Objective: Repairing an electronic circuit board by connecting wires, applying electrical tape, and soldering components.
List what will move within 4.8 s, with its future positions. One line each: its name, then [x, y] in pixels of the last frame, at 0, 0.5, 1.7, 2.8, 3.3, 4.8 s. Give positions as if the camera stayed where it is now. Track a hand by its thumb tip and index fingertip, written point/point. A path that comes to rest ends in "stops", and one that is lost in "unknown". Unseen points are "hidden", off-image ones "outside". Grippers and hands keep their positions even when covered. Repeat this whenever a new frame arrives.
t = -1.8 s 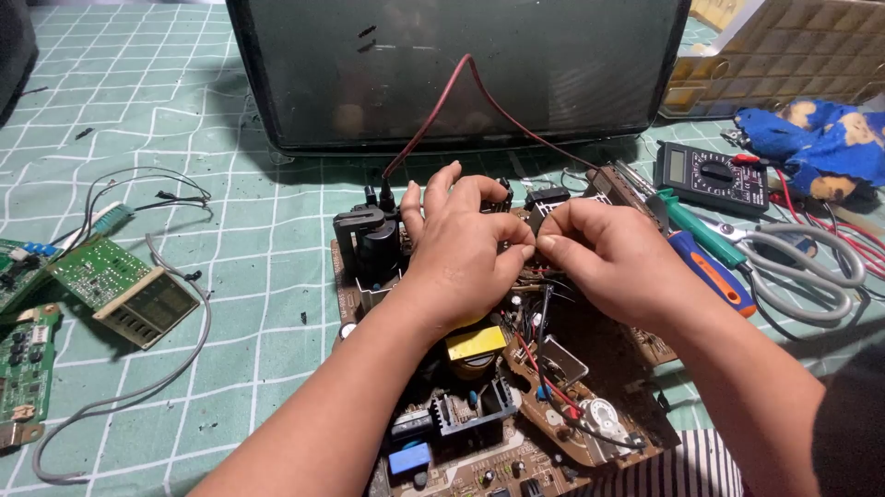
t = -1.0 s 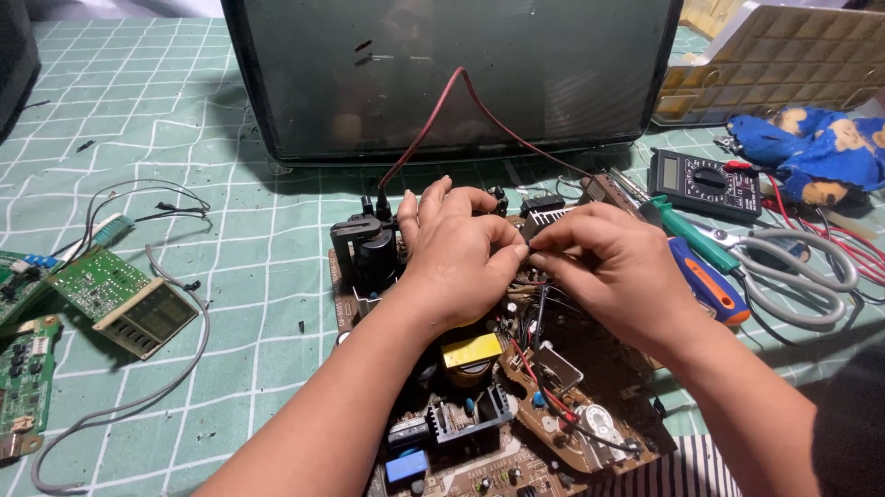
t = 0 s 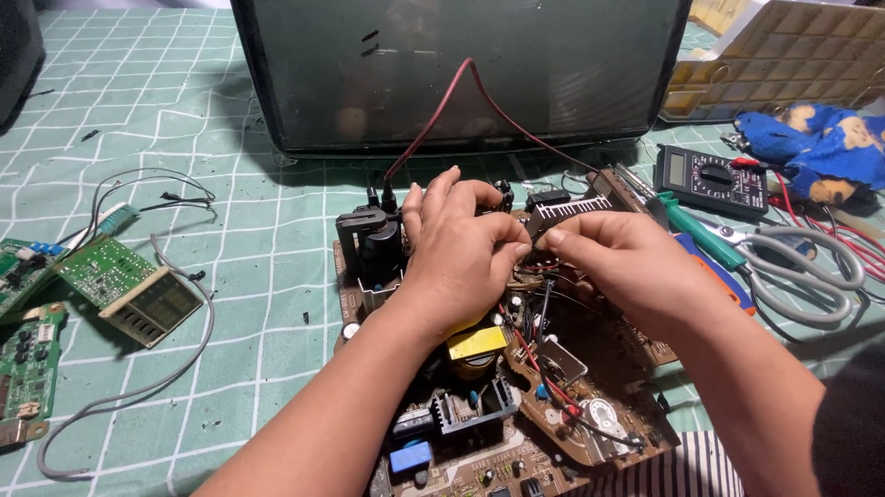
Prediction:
red and yellow lighter: [689, 284] [689, 284] [689, 284] [689, 284] [689, 284] [551, 259]
right hand: [551, 243]/[543, 258] [550, 252]/[544, 259] [538, 263]/[535, 249] [548, 262]/[536, 255] [550, 263]/[542, 256] [560, 254]/[531, 237]

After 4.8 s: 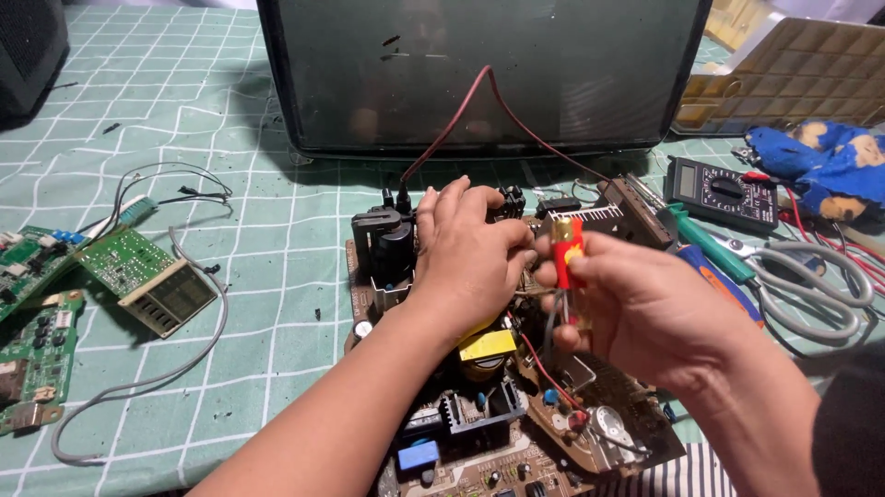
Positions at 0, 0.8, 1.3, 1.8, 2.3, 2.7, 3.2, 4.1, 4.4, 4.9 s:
red and yellow lighter: [568, 265] [562, 287] [564, 284] [558, 284] [583, 272] [641, 261] hidden hidden hidden hidden
right hand: [575, 260]/[545, 242] [563, 247]/[543, 304] [569, 248]/[539, 297] [568, 265]/[534, 295] [591, 220]/[574, 296] [657, 274]/[662, 269] [588, 243]/[576, 230] [558, 270]/[551, 247] [549, 267]/[548, 258] [557, 270]/[553, 253]

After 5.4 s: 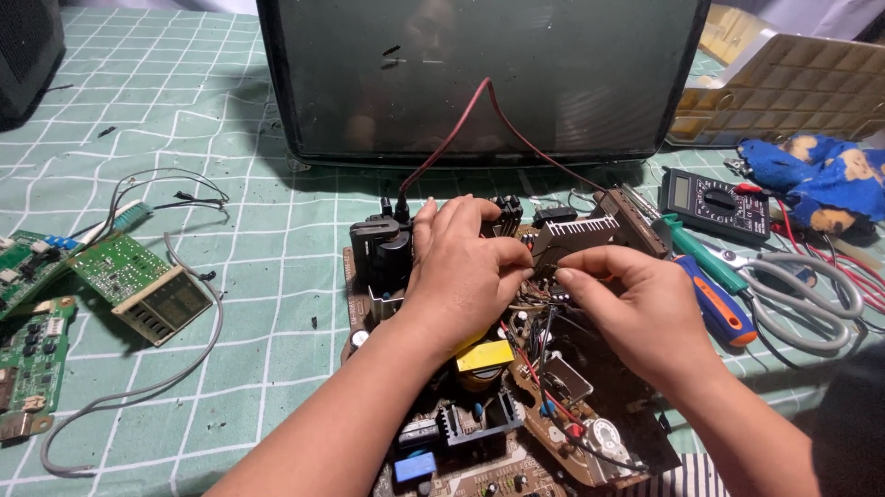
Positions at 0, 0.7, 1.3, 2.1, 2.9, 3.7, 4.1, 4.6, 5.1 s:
thin black wire: [545, 266] [553, 251] [569, 261] [599, 279] [599, 279] [599, 279] hidden hidden hidden
left hand: [524, 274]/[524, 266] [530, 257]/[521, 255] [626, 258]/[612, 277] [611, 215]/[601, 271] [698, 273]/[622, 280] [581, 296]/[507, 319] [532, 249]/[516, 237] [535, 255]/[530, 254] [564, 264]/[565, 244]
right hand: [567, 284]/[562, 271] [706, 247]/[686, 244] [686, 381]/[677, 374] [708, 308]/[702, 295] [699, 250]/[684, 254] [676, 220]/[675, 218] [596, 247]/[585, 227] [579, 258]/[569, 252] [580, 266]/[579, 249]

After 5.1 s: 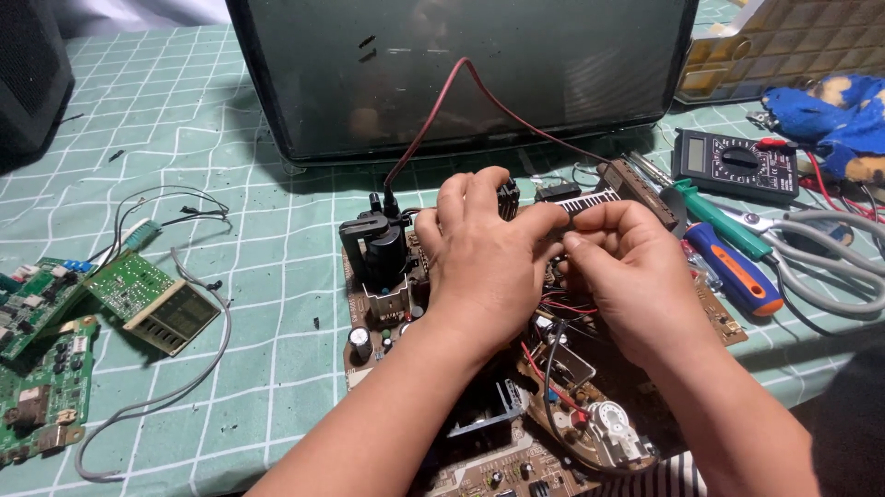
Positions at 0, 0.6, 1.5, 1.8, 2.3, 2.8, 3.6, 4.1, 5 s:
thin black wire: [557, 237] [551, 244] [549, 235] [549, 246] [547, 250] [542, 251] [538, 251] [545, 253] [545, 251]
left hand: [554, 242]/[554, 221] [544, 232]/[530, 232] [527, 249]/[521, 241] [533, 255]/[534, 248] [531, 260]/[529, 262] [531, 258]/[526, 266] [529, 261]/[526, 266] [534, 264]/[529, 253] [535, 255]/[534, 258]
right hand: [574, 243]/[573, 224] [567, 254]/[559, 249] [573, 244]/[564, 243] [573, 250]/[565, 246] [564, 257]/[558, 254] [561, 258]/[553, 253] [550, 256]/[544, 253] [556, 256]/[546, 258] [563, 257]/[555, 250]

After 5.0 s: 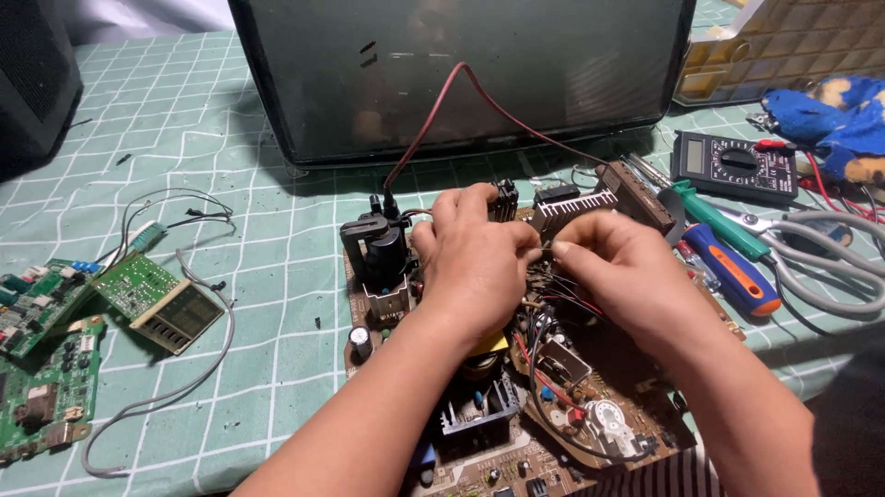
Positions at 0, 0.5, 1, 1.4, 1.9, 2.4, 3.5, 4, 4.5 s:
right hand: [562, 257]/[554, 250] [556, 261]/[550, 251] [554, 265]/[548, 267] [553, 276]/[543, 276] [545, 274]/[544, 265] [548, 258]/[543, 263] [551, 260]/[543, 248] [557, 268]/[547, 263] [559, 264]/[548, 255]

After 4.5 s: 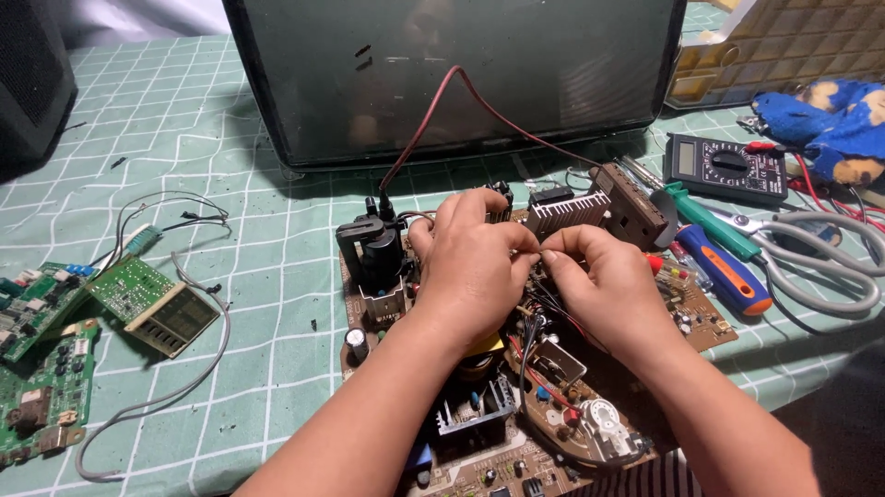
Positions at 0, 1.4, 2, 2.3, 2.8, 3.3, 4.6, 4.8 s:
right hand: [552, 264]/[541, 256] [547, 263]/[534, 256] [554, 263]/[545, 257] [550, 268]/[538, 269] [552, 266]/[541, 265] [543, 246]/[532, 264] [556, 242]/[547, 247] [541, 250]/[541, 251]

